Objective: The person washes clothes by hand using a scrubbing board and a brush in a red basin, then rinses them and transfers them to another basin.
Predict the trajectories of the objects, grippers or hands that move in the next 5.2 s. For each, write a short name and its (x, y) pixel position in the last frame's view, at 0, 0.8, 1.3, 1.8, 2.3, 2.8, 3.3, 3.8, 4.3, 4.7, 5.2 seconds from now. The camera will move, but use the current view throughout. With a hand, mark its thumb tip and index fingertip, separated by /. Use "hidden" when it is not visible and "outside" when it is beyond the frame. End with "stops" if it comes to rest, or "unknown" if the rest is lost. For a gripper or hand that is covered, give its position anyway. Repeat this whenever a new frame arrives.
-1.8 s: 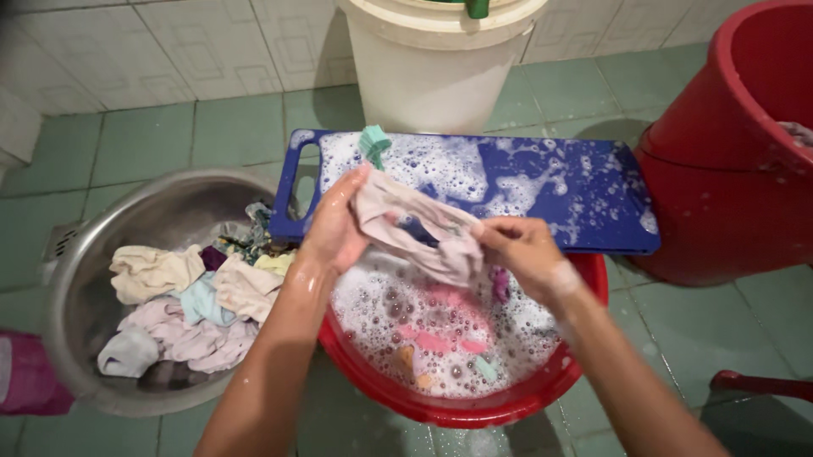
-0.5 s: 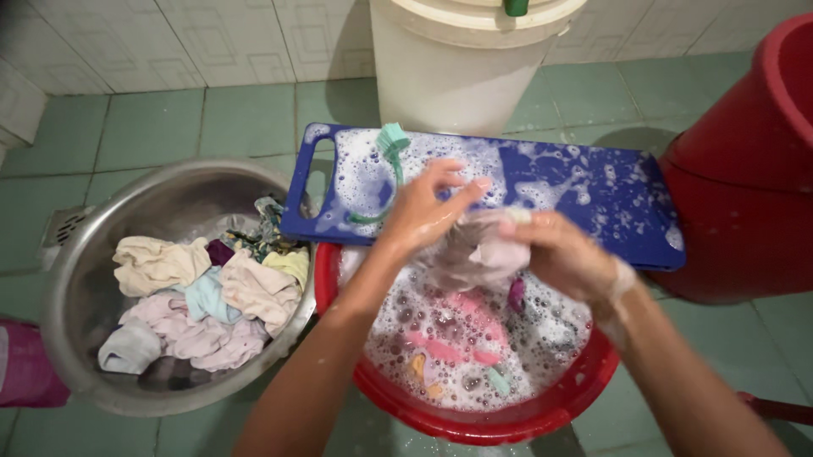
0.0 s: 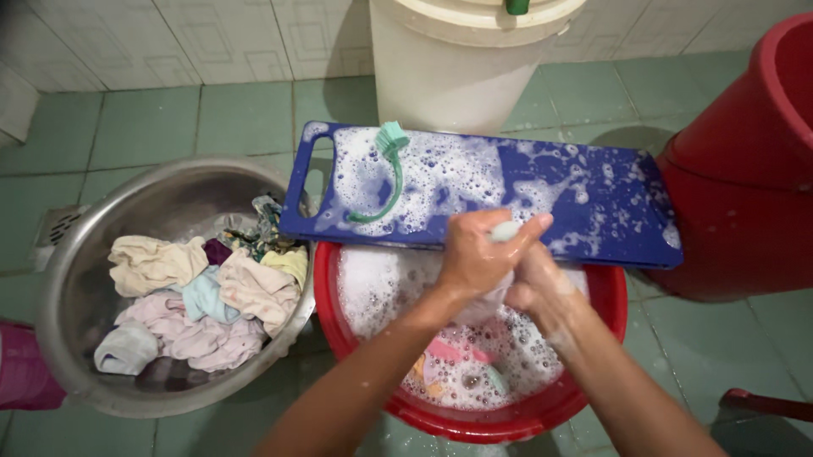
pale pink underwear: (493, 273) (440, 317) (467, 280) (473, 337) (455, 322) (458, 304) (464, 332) (450, 336) (475, 305) (481, 308) (447, 294)
left hand: (528, 227)/(512, 237) (412, 307)/(408, 296) (452, 283)/(446, 279) (496, 293)/(482, 303) (426, 328)/(425, 323) (436, 283)/(444, 282) (474, 272)/(460, 283) (416, 305)/(414, 304) (452, 299)/(446, 306) (493, 262)/(491, 274) (422, 206)/(416, 226)
right hand: (500, 213)/(472, 226) (473, 346)/(483, 347) (492, 247)/(470, 252) (454, 285)/(432, 296) (475, 307)/(483, 305) (494, 254)/(469, 269) (444, 286)/(417, 304) (460, 345)/(448, 315) (498, 274)/(492, 275) (464, 263)/(442, 275) (452, 276)/(443, 281)

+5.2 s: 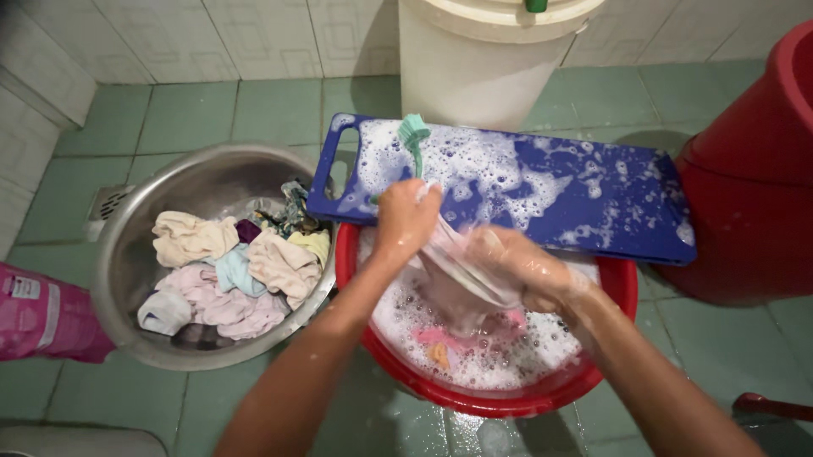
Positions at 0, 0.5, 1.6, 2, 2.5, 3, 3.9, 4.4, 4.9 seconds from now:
pale pink underwear: (462, 269) (472, 254) (476, 274) (475, 270) (466, 294) (460, 288) (448, 270) (453, 302) (554, 296)
bright pink underwear: (464, 338) (464, 338) (464, 338) (464, 338) (464, 338) (464, 338) (464, 338) (464, 338) (460, 317)
left hand: (441, 187)/(435, 206) (444, 227)/(450, 215) (450, 280)/(437, 279) (466, 254)/(471, 255) (509, 261)/(497, 265) (430, 254)/(422, 259) (438, 226)/(439, 239) (456, 235)/(456, 243) (446, 334)/(433, 327)
right hand: (467, 250)/(459, 256) (525, 203)/(483, 213) (486, 272)/(484, 263) (513, 220)/(486, 232) (472, 253)/(454, 261) (501, 269)/(480, 270) (492, 237)/(464, 247) (471, 267)/(451, 277) (490, 310)/(482, 294)

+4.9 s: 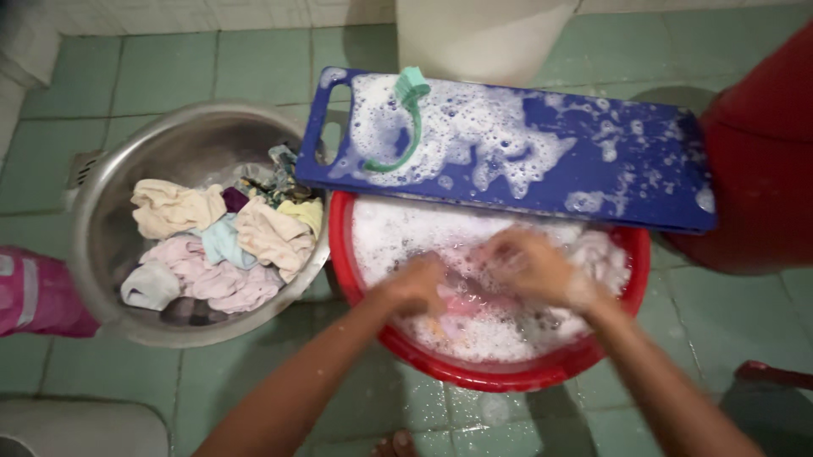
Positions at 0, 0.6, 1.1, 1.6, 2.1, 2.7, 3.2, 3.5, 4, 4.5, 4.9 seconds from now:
bright pink underwear: (467, 294) (467, 289) (473, 291) (486, 302) (472, 304) (450, 296) (457, 269) (484, 274) (449, 271) (474, 269) (483, 278)
left hand: (446, 305)/(432, 298) (471, 236)/(465, 247) (461, 231)/(456, 237) (470, 270)/(464, 286) (506, 255)/(499, 250) (423, 260)/(418, 252) (434, 223)/(447, 225) (473, 227)/(477, 236) (428, 173)/(422, 194) (457, 267)/(454, 274) (480, 234)/(489, 230)
right hand: (494, 282)/(486, 265) (477, 241)/(451, 248) (478, 251)/(462, 266) (495, 277)/(471, 282) (469, 245)/(453, 262) (465, 304)/(467, 310) (488, 271)/(477, 274) (464, 236)/(439, 247) (445, 260)/(432, 279) (477, 278)/(478, 281) (476, 235)/(452, 245)

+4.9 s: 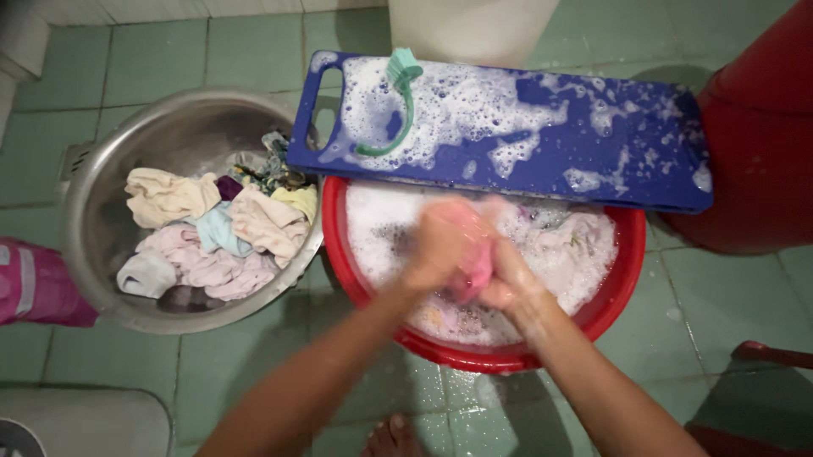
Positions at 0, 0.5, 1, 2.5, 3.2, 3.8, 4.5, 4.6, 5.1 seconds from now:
bright pink underwear: (474, 263) (467, 262) (441, 238) (540, 257) (564, 238) stops
orange underwear: (432, 312) (432, 312) (432, 312) (432, 312) (439, 254) (475, 252) (458, 263) (468, 265) (460, 273)
left hand: (476, 219)/(485, 215) (465, 206)/(457, 207) (434, 205)/(436, 205) (451, 297)/(453, 292) (396, 201)/(397, 195) (490, 241)/(480, 230) (406, 222)/(397, 231) (402, 224)/(393, 231) (424, 246)/(419, 243)
right hand: (473, 221)/(448, 232) (464, 229)/(434, 244) (462, 251)/(449, 242) (541, 235)/(541, 233) (477, 263)/(477, 252) (490, 227)/(465, 233) (504, 231)/(490, 247) (505, 236)/(499, 241) (480, 297)/(479, 282)

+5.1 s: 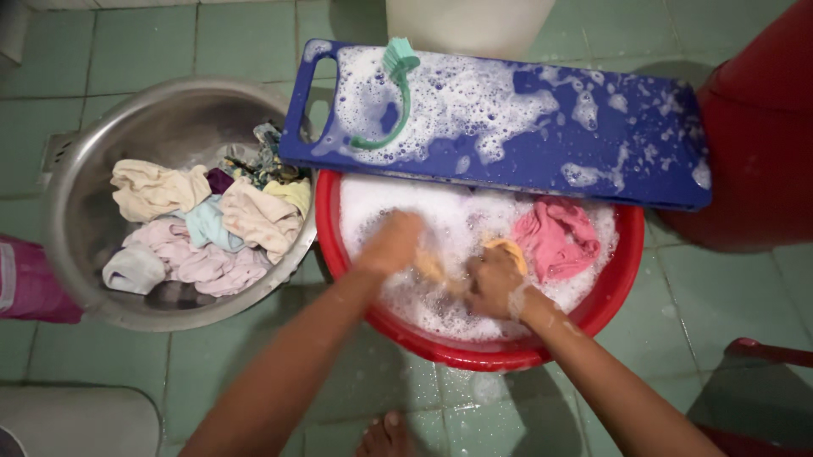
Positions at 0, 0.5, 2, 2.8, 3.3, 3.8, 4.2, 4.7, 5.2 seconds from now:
orange underwear: (457, 269) (471, 264) (452, 252) (486, 242) (479, 257) (482, 246) (480, 221) (451, 245) (434, 222)
lavender garment: (383, 232) (383, 232) (383, 232) (383, 232) (383, 232) (383, 232) (439, 259) (426, 272) (402, 300)
left hand: (420, 241)/(415, 238) (457, 263)/(454, 258) (417, 212)/(395, 211) (505, 236)/(497, 224) (452, 257)/(454, 237) (432, 235)/(431, 231) (464, 204)/(463, 203) (428, 237)/(422, 239) (421, 215)/(428, 199)
right hand: (477, 293)/(476, 278) (478, 286)/(484, 278) (496, 225)/(474, 232) (474, 225)/(461, 228) (479, 260)/(484, 267) (523, 234)/(507, 236) (493, 228)/(482, 214) (489, 233)/(481, 223) (460, 278)/(479, 262)

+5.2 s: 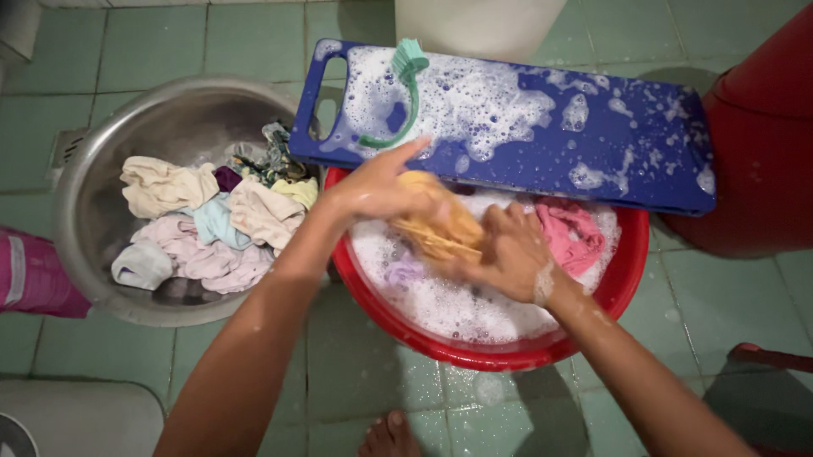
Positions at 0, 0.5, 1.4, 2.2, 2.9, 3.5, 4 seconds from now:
orange underwear: (440, 222) (474, 237) (492, 253) (480, 255) (473, 246) (468, 250) (486, 221)
left hand: (428, 214)/(435, 199) (473, 184)/(484, 183) (490, 233)/(478, 240) (462, 196)/(458, 201) (472, 218)/(469, 220) (454, 225)/(446, 221) (443, 196)/(456, 212)
right hand: (464, 278)/(483, 263) (492, 182)/(453, 193) (514, 208)/(483, 224) (494, 223)/(465, 236) (485, 220)/(467, 225) (478, 227)/(462, 238) (526, 206)/(512, 216)

